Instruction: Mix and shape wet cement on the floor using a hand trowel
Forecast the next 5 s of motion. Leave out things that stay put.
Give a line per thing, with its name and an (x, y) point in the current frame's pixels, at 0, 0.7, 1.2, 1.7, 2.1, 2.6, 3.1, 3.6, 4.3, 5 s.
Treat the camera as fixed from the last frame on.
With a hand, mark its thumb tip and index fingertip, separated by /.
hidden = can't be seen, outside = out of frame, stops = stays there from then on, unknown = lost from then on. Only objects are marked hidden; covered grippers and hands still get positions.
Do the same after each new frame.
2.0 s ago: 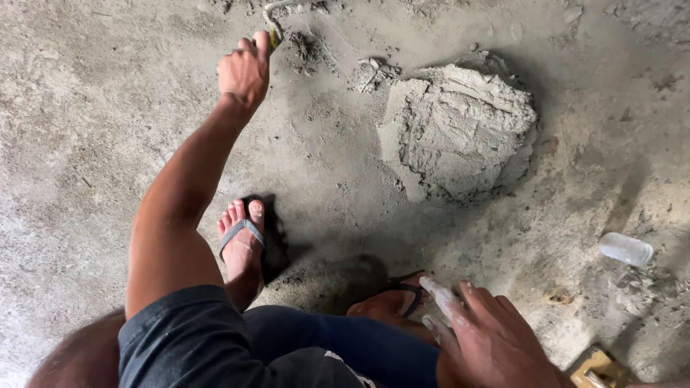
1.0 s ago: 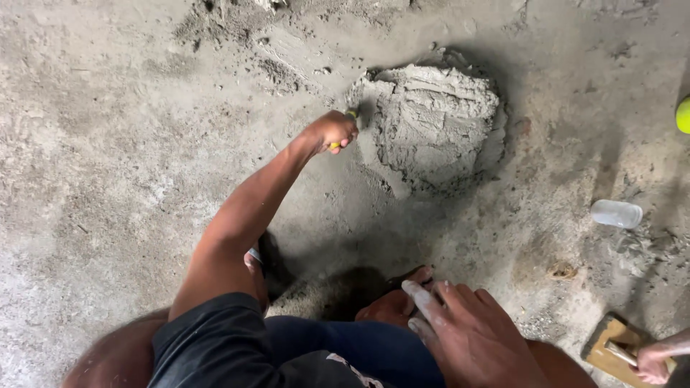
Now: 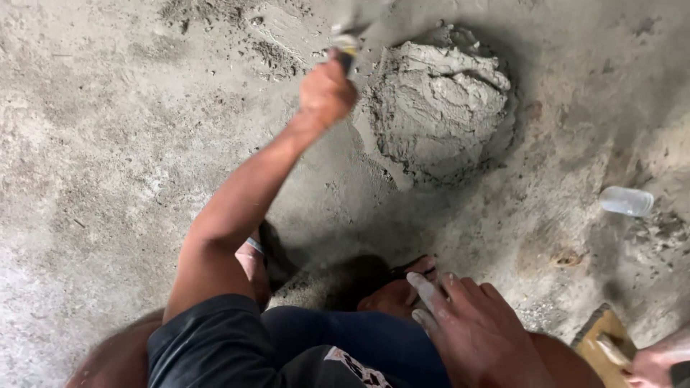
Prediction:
hand trowel with yellow and black handle: (351, 28) (386, 74) (439, 101) (457, 62) (341, 39) (179, 47) (275, 61) (219, 17) (263, 17) (304, 18)
left hand: (336, 83)/(337, 62) (369, 103)/(377, 88) (410, 136)/(414, 116) (418, 102)/(426, 91) (321, 82)/(321, 80) (187, 97)/(186, 88) (262, 107)/(267, 98) (233, 73)/(220, 50) (263, 28)/(273, 19) (279, 47)/(284, 31)
right hand: (420, 318)/(412, 275) (415, 333)/(411, 310) (405, 312)/(401, 280) (402, 311)/(397, 271) (410, 314)/(401, 271) (425, 307)/(407, 261) (412, 303)/(403, 261) (421, 310)/(408, 269) (421, 313)/(415, 267) (424, 314)/(418, 275)

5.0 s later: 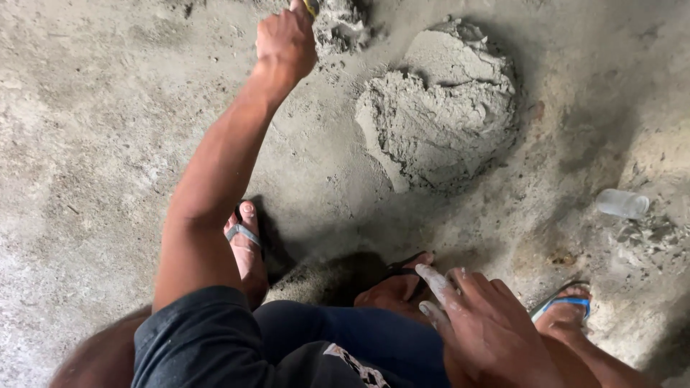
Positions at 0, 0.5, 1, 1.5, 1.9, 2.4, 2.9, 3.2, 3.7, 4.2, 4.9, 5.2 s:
hand trowel with yellow and black handle: (316, 6) (351, 58) (333, 36) (405, 94) (478, 113) (304, 26) (374, 91) (425, 82) (456, 77) (265, 49) (423, 100) (479, 111)
left hand: (289, 35)/(294, 19) (323, 80)/(324, 80) (322, 82)/(317, 66) (369, 126)/(376, 126) (440, 139)/(443, 127) (295, 82)/(300, 69) (364, 137)/(365, 122) (396, 130)/(410, 95) (412, 116)/(414, 102) (272, 104)/(262, 95) (412, 146)/(404, 132) (437, 151)/(442, 120)
right hand: (430, 311)/(424, 272) (431, 310)/(428, 274) (434, 308)/(427, 261) (415, 309)/(408, 272) (413, 298)/(412, 260) (442, 309)/(431, 263) (435, 313)/(426, 284) (426, 319)/(416, 276) (442, 322)/(429, 275) (438, 302)/(428, 260) (428, 315)/(416, 277) (423, 297)/(417, 262)

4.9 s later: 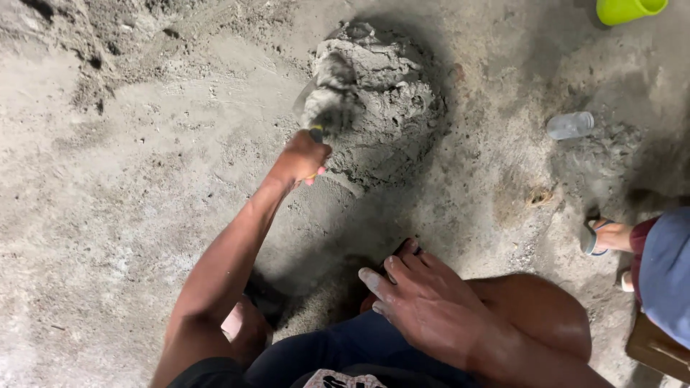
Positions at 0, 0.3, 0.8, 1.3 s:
hand trowel with yellow and black handle: (323, 108) (379, 97) (386, 81) (433, 100)
left hand: (330, 151)/(322, 141) (358, 146)/(352, 117) (375, 124)/(373, 133) (454, 192)/(434, 161)
right hand: (380, 300)/(362, 269) (371, 286)/(358, 256) (410, 213)/(413, 193) (442, 145)/(428, 151)

